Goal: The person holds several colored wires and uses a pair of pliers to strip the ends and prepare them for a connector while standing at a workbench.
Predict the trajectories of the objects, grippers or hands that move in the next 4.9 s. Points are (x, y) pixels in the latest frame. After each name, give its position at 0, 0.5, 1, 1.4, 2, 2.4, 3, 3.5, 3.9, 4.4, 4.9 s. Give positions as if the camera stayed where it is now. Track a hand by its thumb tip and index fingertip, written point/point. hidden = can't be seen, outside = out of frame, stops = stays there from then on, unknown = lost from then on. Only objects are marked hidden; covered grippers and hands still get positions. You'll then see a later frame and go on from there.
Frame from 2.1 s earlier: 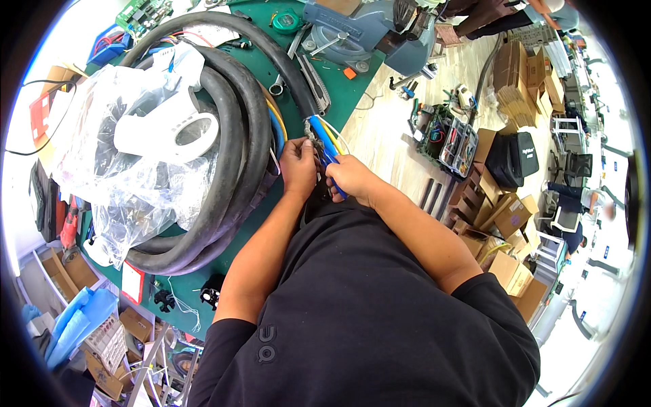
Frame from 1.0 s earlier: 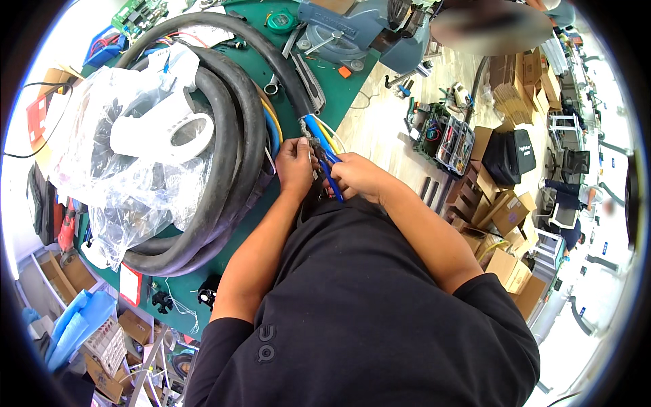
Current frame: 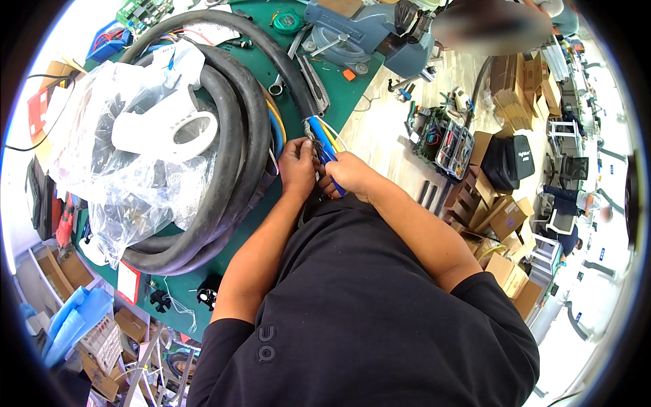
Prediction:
right hand: (327, 171)/(319, 173) (328, 173)/(320, 173) (330, 171)/(325, 174) (338, 168)/(335, 167) (334, 173)/(325, 174) (334, 172)/(326, 173) (333, 170)/(326, 174) (335, 170)/(332, 168) stops

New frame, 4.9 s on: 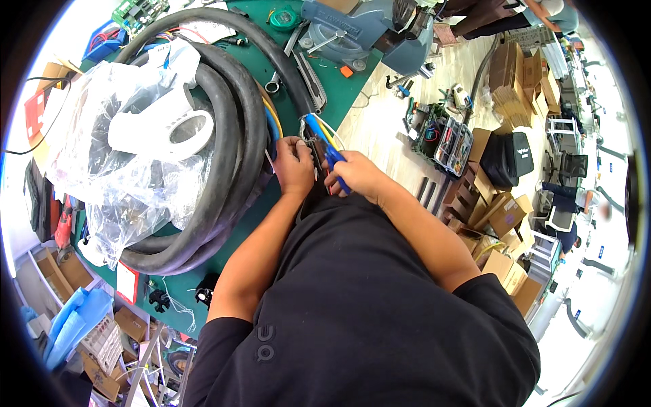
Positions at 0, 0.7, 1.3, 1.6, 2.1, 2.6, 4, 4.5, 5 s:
blue-handled pliers: (333, 160) (325, 159) (318, 162) (320, 160) (320, 159) (323, 159) (325, 160) (333, 160) (327, 162)

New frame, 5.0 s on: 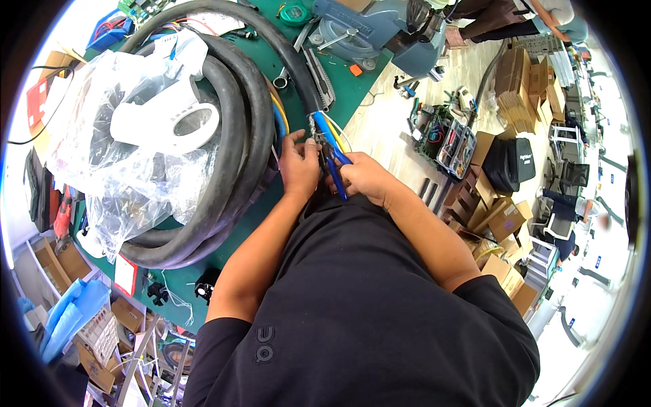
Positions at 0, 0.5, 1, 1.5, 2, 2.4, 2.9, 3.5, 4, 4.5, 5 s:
blue-handled pliers: (333, 161) (331, 158) (330, 156) (333, 152) (334, 155) (335, 157) (334, 157) (335, 155) (319, 140) (313, 137) (314, 137)
black cable end with colored wires: (320, 126) (320, 126) (321, 125) (321, 125) (321, 126) (322, 125) (322, 124) (322, 127) (310, 126) (303, 123) (299, 124)
left hand: (311, 140)/(305, 137) (314, 139)/(310, 137) (315, 138)/(312, 138) (315, 137)/(312, 137) (314, 136)/(311, 137) (317, 137)/(312, 132) (316, 136)/(313, 134) (313, 136)/(309, 134) (301, 133)/(297, 132) (294, 130)/(288, 129) (289, 129)/(292, 133)
right hand: (341, 173)/(329, 170) (337, 170)/(327, 170) (335, 164)/(327, 165) (335, 162)/(330, 167) (339, 167)/(330, 167) (341, 167)/(330, 167) (341, 167)/(331, 166) (336, 163)/(329, 167) (322, 155)/(320, 170) (316, 156)/(314, 170) (312, 149)/(308, 166)

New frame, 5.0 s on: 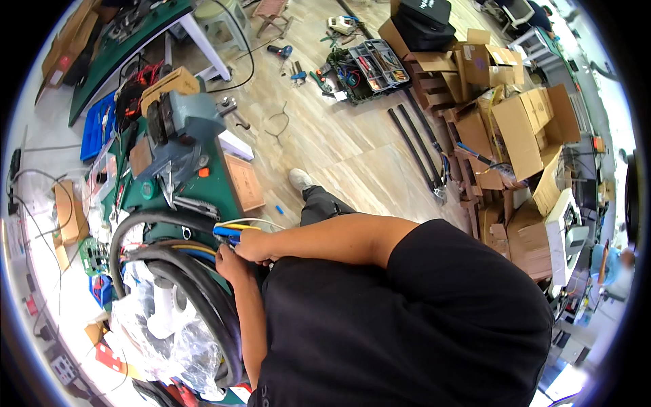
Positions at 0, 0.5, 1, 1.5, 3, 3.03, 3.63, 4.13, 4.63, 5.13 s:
blue-handled pliers: (231, 241) (253, 242) (253, 236) (251, 234) (248, 235) (247, 235) (248, 238) (259, 232) (254, 230) (251, 232)
left hand: (224, 244)/(230, 241) (229, 238)/(230, 234) (231, 235)/(234, 233) (232, 234)/(234, 232) (233, 235)/(235, 236) (233, 234)/(235, 236) (231, 234)/(237, 231) (236, 232)/(239, 228) stops
right hand: (238, 248)/(248, 258) (257, 245)/(260, 245) (260, 239)/(266, 239) (260, 237)/(267, 238) (256, 242)/(258, 245) (255, 242)/(258, 245) (256, 244)/(254, 246) (263, 236)/(266, 239) (262, 234)/(269, 236) (255, 237)/(261, 239)

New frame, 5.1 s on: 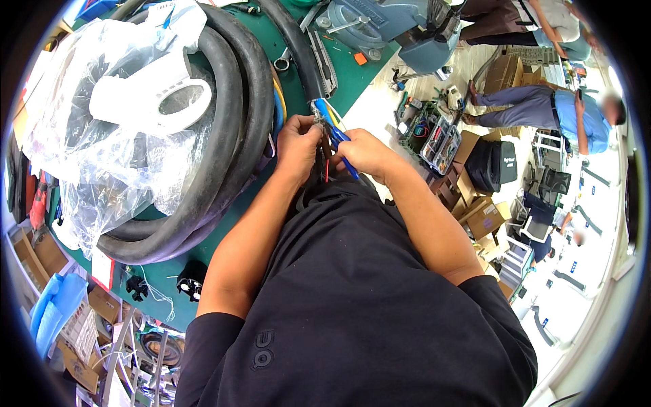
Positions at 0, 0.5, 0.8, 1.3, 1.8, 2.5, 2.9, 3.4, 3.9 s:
blue-handled pliers: (337, 141) (335, 134) (353, 148) (336, 145) (333, 143) stops
left hand: (320, 126)/(317, 121) (319, 125)/(316, 122) (317, 123)/(313, 124) (316, 122)/(315, 123) (316, 123)/(315, 119) (317, 124)/(316, 119) (315, 124)/(317, 122) (310, 118)/(313, 122) (309, 113)/(315, 123)
right hand: (340, 149)/(331, 154) (337, 148)/(330, 151) (351, 159)/(344, 161) (340, 155)/(329, 153) (339, 153)/(331, 154) (339, 152)/(328, 153) (339, 155)/(328, 156) (338, 155)/(327, 155) (341, 152)/(326, 150)

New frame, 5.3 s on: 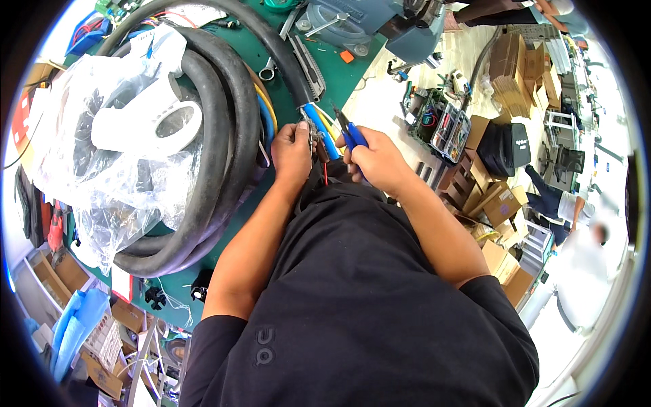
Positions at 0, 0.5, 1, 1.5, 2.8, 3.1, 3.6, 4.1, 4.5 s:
blue-handled pliers: (351, 135) (326, 147) (325, 144) (323, 135) (341, 121) (326, 113) (335, 112) (339, 138) (343, 122)
left hand: (305, 122)/(311, 133) (305, 126)/(309, 128) (307, 124)/(310, 127) (308, 124)/(309, 129) (307, 119)/(313, 121) (310, 115)/(317, 123) (303, 117)/(311, 119) (312, 120)/(317, 117) (317, 119)/(319, 116)
right hand: (351, 155)/(338, 153) (332, 158)/(323, 161) (330, 151)/(323, 154) (327, 148)/(323, 155) (324, 134)/(332, 140) (318, 125)/(326, 129) (322, 122)/(332, 127) (328, 151)/(332, 150) (328, 133)/(330, 139)

